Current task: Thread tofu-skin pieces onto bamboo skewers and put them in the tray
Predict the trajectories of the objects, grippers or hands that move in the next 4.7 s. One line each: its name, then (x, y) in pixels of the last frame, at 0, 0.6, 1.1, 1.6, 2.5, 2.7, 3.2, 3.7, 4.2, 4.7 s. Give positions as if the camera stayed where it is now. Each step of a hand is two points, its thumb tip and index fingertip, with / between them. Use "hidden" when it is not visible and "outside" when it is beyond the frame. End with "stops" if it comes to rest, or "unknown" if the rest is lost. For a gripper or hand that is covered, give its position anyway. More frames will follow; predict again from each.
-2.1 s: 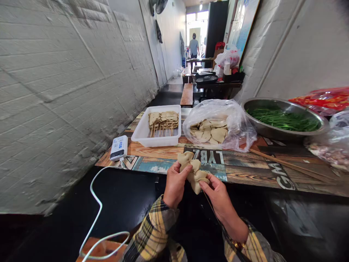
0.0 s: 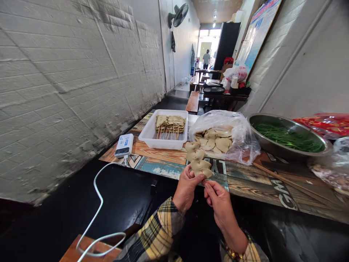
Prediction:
bamboo skewer loaded with tofu skin: (198, 162) (197, 163) (191, 159) (184, 127) (167, 123) (165, 122) (163, 121) hidden hidden hidden
left hand: (206, 174)/(200, 164) (204, 173)/(198, 163) (197, 167)/(190, 157) (186, 160)/(185, 156) (184, 164)/(187, 163) (184, 164)/(186, 164) (184, 161)/(186, 161) (186, 157)/(185, 156) (188, 158)/(185, 156) (188, 157)/(188, 157)
right hand: (205, 183)/(203, 188) (204, 183)/(201, 186) (198, 187)/(196, 188) (188, 144)/(189, 146) unknown

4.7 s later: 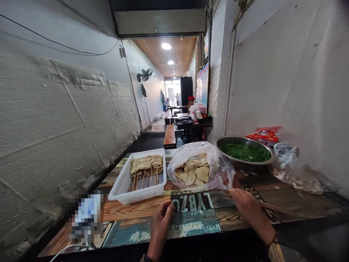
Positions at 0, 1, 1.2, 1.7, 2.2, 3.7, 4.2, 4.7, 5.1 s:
thin bamboo skewer: hidden hidden hidden (245, 188) (210, 181) (228, 229) (228, 227) (229, 230) (226, 227)
left hand: (173, 204)/(173, 203) (179, 203)/(180, 211) (168, 201)/(170, 207) (166, 201)/(167, 205) (168, 202)/(170, 206) (197, 175)/(198, 175) (201, 174)/(202, 174) unknown
right hand: (232, 194)/(228, 193) (210, 201)/(212, 206) (225, 195)/(224, 197) (234, 191)/(227, 186) (202, 191)/(198, 186) (214, 199)/(208, 195) (215, 197)/(209, 194) (214, 199)/(209, 196) (213, 200)/(208, 197)

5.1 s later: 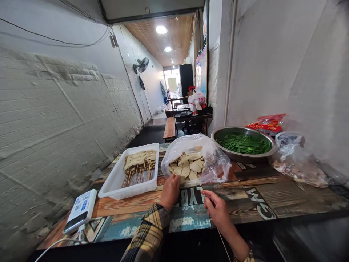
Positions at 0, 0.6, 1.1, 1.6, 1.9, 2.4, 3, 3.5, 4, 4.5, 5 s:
thin bamboo skewer: (215, 224) (214, 222) (211, 218) (213, 222) (215, 228) (197, 235) (198, 232) (199, 230) (195, 228) (197, 236) (198, 236)
flat oval tofu-skin piece: hidden hidden hidden (167, 185) (169, 189) (179, 195) (179, 196) (179, 195) (174, 194) stops
left hand: (177, 182)/(180, 183) (178, 184)/(179, 186) (178, 183)/(180, 186) (168, 181)/(171, 181) (168, 190)/(171, 190) (175, 200)/(179, 195) (176, 200)/(178, 198) (175, 198)/(175, 192) (174, 200)/(177, 199) (173, 197)/(173, 196) (175, 198)/(173, 196)
right hand: (204, 197)/(200, 194) (204, 199)/(200, 194) (202, 199)/(200, 195) (202, 199)/(201, 194) (202, 199)/(202, 194) (185, 203)/(184, 200) (185, 202)/(185, 200) (185, 198)/(185, 198) (182, 201)/(181, 201) (184, 214)/(180, 209) (185, 213)/(179, 208)

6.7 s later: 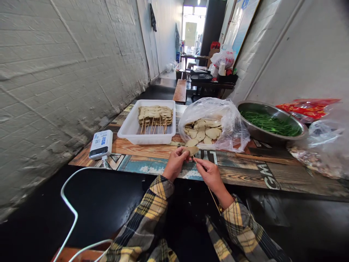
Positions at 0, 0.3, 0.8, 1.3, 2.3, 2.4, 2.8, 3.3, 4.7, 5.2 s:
flat oval tofu-skin piece: (191, 151) (190, 152) (190, 153) (188, 152) (190, 152) (190, 151) (190, 153) (191, 153) (189, 152) (203, 153)
left hand: (191, 151)/(191, 153) (190, 151)/(189, 154) (189, 153)/(187, 156) (189, 153)/(189, 155) (189, 153)/(189, 155) (189, 153)/(189, 156) (189, 153)/(189, 155) (189, 153)/(189, 155) (189, 150)/(189, 153) (204, 151)/(202, 156)
right hand: (197, 164)/(192, 159) (196, 166)/(191, 161) (196, 168)/(191, 162) (195, 166)/(192, 161) (195, 164)/(192, 161) (195, 165)/(191, 161) (195, 165)/(191, 162) (195, 165)/(191, 160) (193, 165)/(190, 166) (203, 160)/(199, 163)

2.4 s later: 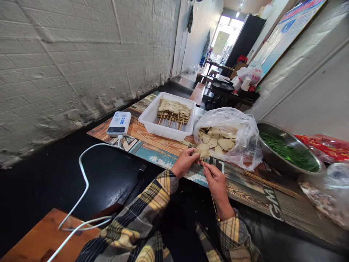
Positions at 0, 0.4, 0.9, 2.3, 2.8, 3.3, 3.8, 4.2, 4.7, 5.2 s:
thin bamboo skewer: (210, 188) (210, 188) (210, 188) (209, 188) (216, 190) (218, 189) (218, 190) (215, 187) (212, 187) (212, 187)
flat oval tofu-skin piece: (203, 154) (203, 155) (204, 155) (203, 154) (216, 159) (219, 157) (216, 156) (206, 159) (202, 161) (203, 160)
small tofu-skin piece: hidden hidden hidden hidden hidden hidden (206, 144) (199, 144) stops
left hand: (202, 154)/(201, 157) (203, 154)/(201, 157) (202, 154)/(201, 157) (204, 152)/(201, 155) (219, 157)/(214, 161) (201, 146)/(200, 145) (203, 146)/(202, 146) (200, 146)/(196, 143) (198, 147)/(196, 144) (198, 148)/(197, 145)
right hand: (204, 168)/(200, 163) (205, 168)/(200, 164) (204, 168)/(200, 162) (203, 168)/(199, 167) (214, 166)/(209, 167) (220, 165)/(214, 164) (218, 165)/(211, 164) (209, 168)/(204, 169) (206, 168)/(201, 171) (204, 167)/(201, 171)

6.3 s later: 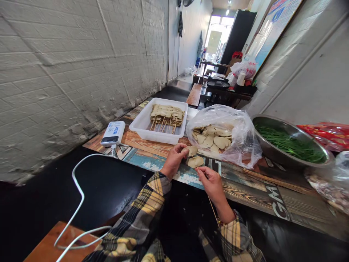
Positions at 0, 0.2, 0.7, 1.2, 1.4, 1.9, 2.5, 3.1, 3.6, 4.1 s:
left hand: (189, 150)/(188, 150) (189, 150)/(187, 150) (189, 149)/(187, 149) (188, 150)/(185, 151) (189, 152)/(185, 152) (190, 152)/(187, 152) (193, 153)/(190, 153) (194, 154)/(190, 153) (191, 148)/(196, 150) (192, 147)/(191, 147)

